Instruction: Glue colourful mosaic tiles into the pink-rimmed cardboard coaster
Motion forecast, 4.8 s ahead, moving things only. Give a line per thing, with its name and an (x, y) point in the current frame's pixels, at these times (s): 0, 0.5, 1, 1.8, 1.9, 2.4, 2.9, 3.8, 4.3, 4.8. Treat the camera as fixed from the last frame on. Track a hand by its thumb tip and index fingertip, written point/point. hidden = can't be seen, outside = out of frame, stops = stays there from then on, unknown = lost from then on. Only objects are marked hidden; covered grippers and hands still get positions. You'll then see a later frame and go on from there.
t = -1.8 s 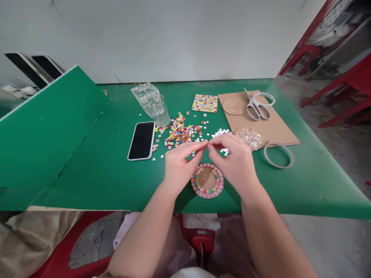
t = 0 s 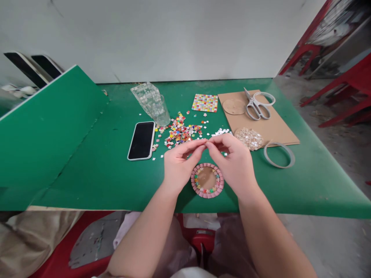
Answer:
small pale mosaic tile: (206, 142) (206, 142) (206, 141) (204, 142) (205, 142) (202, 144) (203, 145) (203, 149) (203, 153) hidden
left hand: (205, 147)/(205, 141) (204, 147)/(205, 139) (203, 145)/(204, 139) (204, 145)/(204, 138) (204, 145)/(204, 139) (204, 146)/(202, 139) (206, 148)/(202, 142) (203, 151)/(207, 134) (202, 156)/(207, 138) (198, 162)/(203, 161)
right hand: (210, 145)/(207, 146) (211, 145)/(207, 147) (212, 144)/(209, 149) (210, 144)/(206, 147) (210, 144)/(207, 147) (227, 140)/(222, 138) (227, 140)/(221, 137) (208, 150)/(203, 149) (207, 154)/(203, 153) (208, 165)/(207, 166)

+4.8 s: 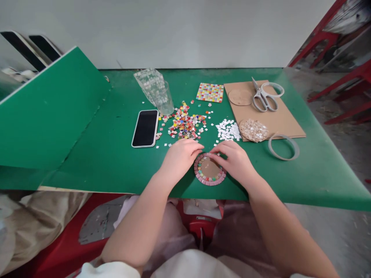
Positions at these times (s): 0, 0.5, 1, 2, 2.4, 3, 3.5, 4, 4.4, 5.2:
left hand: (201, 151)/(206, 150) (201, 158)/(203, 163) (201, 159)/(204, 163) (198, 158)/(207, 162) (197, 157)/(206, 162) (197, 158)/(205, 165) (176, 135)/(183, 130) (184, 138)/(184, 137) (185, 136)/(184, 138) (182, 134)/(186, 129)
right hand: (211, 154)/(210, 155) (209, 157)/(209, 158) (210, 156)/(208, 157) (216, 159)/(207, 157) (215, 159)/(206, 156) (213, 161)/(205, 159) (217, 157)/(208, 157) (219, 156)/(211, 156) (228, 151)/(220, 148) (225, 153)/(216, 151)

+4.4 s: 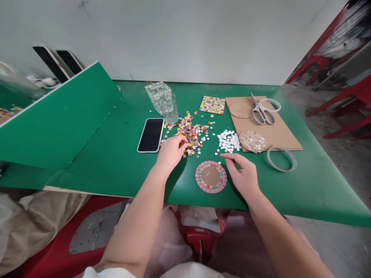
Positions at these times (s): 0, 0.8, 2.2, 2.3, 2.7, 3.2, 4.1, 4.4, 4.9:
small red-orange mosaic tile: hidden hidden (196, 138) (195, 137) (199, 138) (214, 148) (215, 151) stops
left hand: (189, 144)/(187, 146) (186, 142)/(189, 138) (193, 141)/(195, 139) (193, 140)/(195, 137) (200, 139)/(201, 136) (214, 151)/(213, 147) (215, 154)/(214, 149) (216, 155)/(217, 151) (215, 155)/(219, 151)
right hand: (229, 160)/(221, 157) (226, 162)/(217, 160) (223, 164)/(213, 163) (224, 164)/(214, 162) (223, 162)/(214, 160) (218, 150)/(214, 149) (217, 152)/(216, 151) stops

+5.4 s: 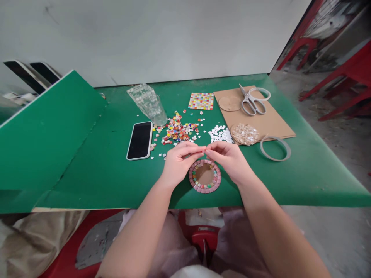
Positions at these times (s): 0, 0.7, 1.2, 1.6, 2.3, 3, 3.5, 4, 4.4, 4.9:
left hand: (204, 154)/(206, 148) (203, 151)/(204, 146) (203, 152)/(204, 145) (203, 152)/(206, 144) (205, 151)/(206, 144) (202, 152)/(199, 147) (203, 154)/(198, 151) stops

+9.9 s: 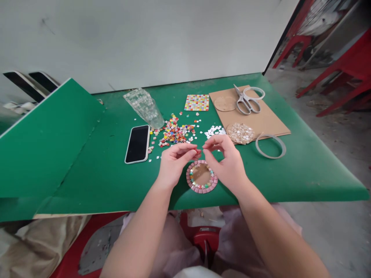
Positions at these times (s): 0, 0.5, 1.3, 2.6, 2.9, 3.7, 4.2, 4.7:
right hand: (207, 152)/(205, 146) (206, 154)/(199, 148) (205, 159)/(209, 144) (206, 153)/(203, 157) (203, 156)/(204, 157) (244, 135)/(242, 136) (239, 140)/(239, 142) (238, 144)/(237, 144)

